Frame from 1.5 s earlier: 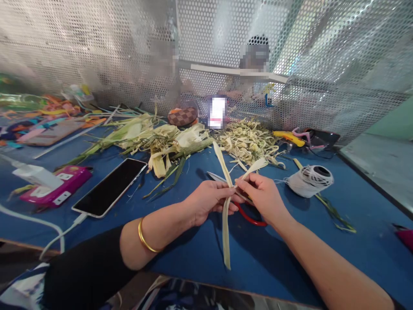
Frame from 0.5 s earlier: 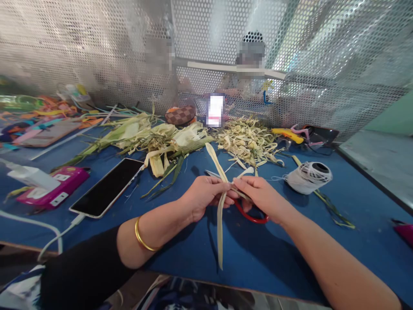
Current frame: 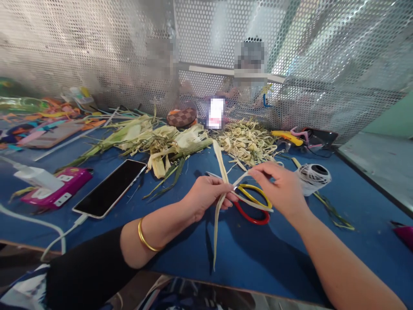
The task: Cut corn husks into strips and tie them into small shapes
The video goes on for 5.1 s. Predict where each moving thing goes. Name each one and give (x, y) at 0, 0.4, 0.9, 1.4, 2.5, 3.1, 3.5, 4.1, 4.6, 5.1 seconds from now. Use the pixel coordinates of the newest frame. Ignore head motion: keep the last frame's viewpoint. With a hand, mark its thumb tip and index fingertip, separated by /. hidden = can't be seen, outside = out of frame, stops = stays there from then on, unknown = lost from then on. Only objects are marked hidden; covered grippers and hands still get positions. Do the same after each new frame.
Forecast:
pale woven corn husk strips: (230, 188) (238, 200) (218, 179) (213, 176) (223, 178) (231, 186) (235, 193) (233, 191) (241, 188) (238, 185)
left hand: (235, 187)/(235, 194) (248, 206)/(244, 217) (222, 175)/(227, 182) (218, 172)/(224, 177) (222, 170)/(228, 179) (236, 183)/(238, 194) (249, 190)/(241, 202) (250, 187)/(232, 195) (245, 193)/(245, 192) (244, 191)/(244, 190)
right hand: (249, 175)/(248, 183) (235, 181)/(237, 188) (231, 200)/(225, 196) (218, 205)/(216, 196) (234, 181)/(234, 188) (247, 182)/(234, 180) (238, 178)/(235, 187) (235, 181)/(235, 191) (243, 176)/(239, 185) (240, 177)/(246, 191)

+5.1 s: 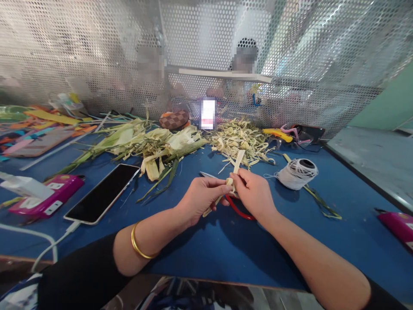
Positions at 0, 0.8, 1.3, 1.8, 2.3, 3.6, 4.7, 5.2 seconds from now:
pale woven corn husk strips: (230, 183) (224, 182) (226, 182) (227, 182) (228, 181) (224, 179) (225, 182) (235, 203)
left hand: (235, 189)/(236, 187) (228, 182)/(226, 185) (231, 186)/(228, 190) (232, 188)/(229, 192) (231, 189)/(230, 191) (229, 182)/(228, 183) (233, 189)/(231, 190) (234, 209)/(234, 209)
right hand: (232, 175)/(239, 188) (237, 187)/(228, 187) (258, 159)/(250, 164) (253, 159)/(242, 164) (242, 169)/(237, 171) (234, 176)/(233, 181) (232, 183)/(231, 186) (226, 196)/(231, 196)

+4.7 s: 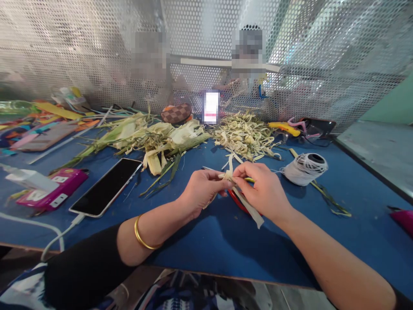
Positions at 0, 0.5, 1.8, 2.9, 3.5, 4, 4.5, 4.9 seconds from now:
pale woven corn husk strips: (228, 177) (238, 198) (242, 212) (228, 175) (221, 170) (223, 170) (222, 175) (221, 171)
left hand: (237, 184)/(234, 185) (237, 204)/(237, 205) (246, 224)/(244, 224) (238, 180)/(230, 185) (230, 174)/(225, 179) (233, 175)/(230, 179) (225, 175)/(227, 177) (226, 167)/(225, 173)
right hand: (235, 178)/(234, 181) (229, 191)/(235, 191) (243, 159)/(242, 168) (234, 177)/(236, 185) (244, 189)/(232, 183) (225, 192)/(218, 193) (216, 210)/(212, 210) (234, 177)/(236, 183)

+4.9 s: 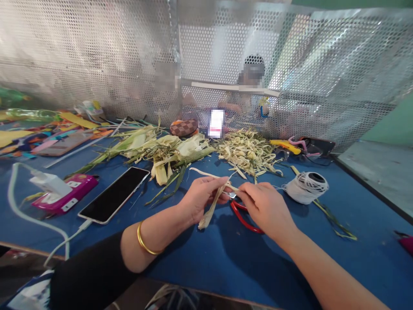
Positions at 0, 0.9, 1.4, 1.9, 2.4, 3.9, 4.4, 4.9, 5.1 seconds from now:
pale woven corn husk strips: (226, 184) (229, 188) (231, 193) (236, 205) (240, 219) (230, 187) stops
left hand: (231, 181)/(230, 187) (229, 178)/(232, 189) (235, 188)/(228, 195) (247, 203)/(230, 212) (255, 217)/(250, 231) (237, 192)/(237, 187) (235, 189)/(236, 185) (234, 185)/(233, 187) (236, 188)/(232, 191)
right hand: (238, 191)/(240, 198) (241, 190)/(240, 194) (245, 189)/(252, 199) (239, 190)/(237, 199) (232, 196)/(239, 201) (231, 216)/(224, 213) (228, 216)/(223, 215) (237, 194)/(237, 195) (237, 195)/(243, 209)

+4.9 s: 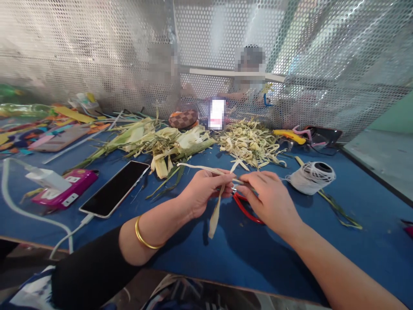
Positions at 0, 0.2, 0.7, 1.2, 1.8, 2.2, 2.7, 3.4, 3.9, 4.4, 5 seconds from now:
pale woven corn husk strips: (230, 175) (230, 178) (231, 178) (233, 183) (237, 192) (239, 191) (237, 192) (234, 178) (226, 175) (234, 164) (231, 174)
left hand: (236, 176)/(235, 179) (239, 180)/(234, 183) (234, 170)/(238, 181) (236, 180)/(235, 184) (245, 194)/(241, 200) (244, 190)/(240, 201) (245, 200)/(242, 209) (241, 182)/(240, 183) (234, 178)/(229, 174) (222, 162)/(233, 167) (232, 173)/(237, 174)
right hand: (239, 185)/(240, 187) (239, 187)/(246, 201) (244, 186)/(252, 201) (244, 189)/(254, 205) (240, 182)/(246, 190) (244, 179)/(250, 189) (240, 183)/(239, 187) (241, 192)/(228, 189) (227, 208)/(223, 210) (248, 188)/(244, 193) (248, 199)/(241, 206)

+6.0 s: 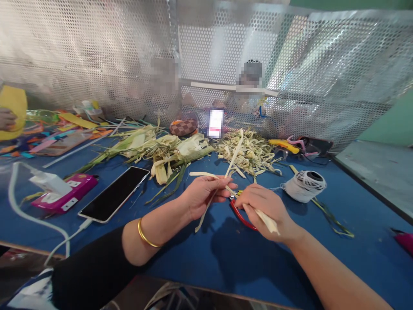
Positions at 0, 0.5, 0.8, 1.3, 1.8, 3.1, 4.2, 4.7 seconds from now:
pale woven corn husk strips: (226, 181) (222, 181) (231, 194) (235, 208) (219, 185) (232, 195) (233, 196) (236, 197)
left hand: (231, 181)/(232, 183) (227, 179)/(228, 184) (237, 196)/(238, 203) (246, 202)/(245, 218) (220, 178)/(229, 182) (232, 183)/(240, 193) (238, 193)/(241, 204) (238, 200)/(245, 208)
right hand: (245, 205)/(237, 211) (239, 218)/(224, 210) (255, 190)/(244, 179) (235, 189)/(238, 196) (227, 203)/(226, 210) (231, 189)/(235, 199) (238, 190)/(239, 196) (238, 188)/(242, 198)

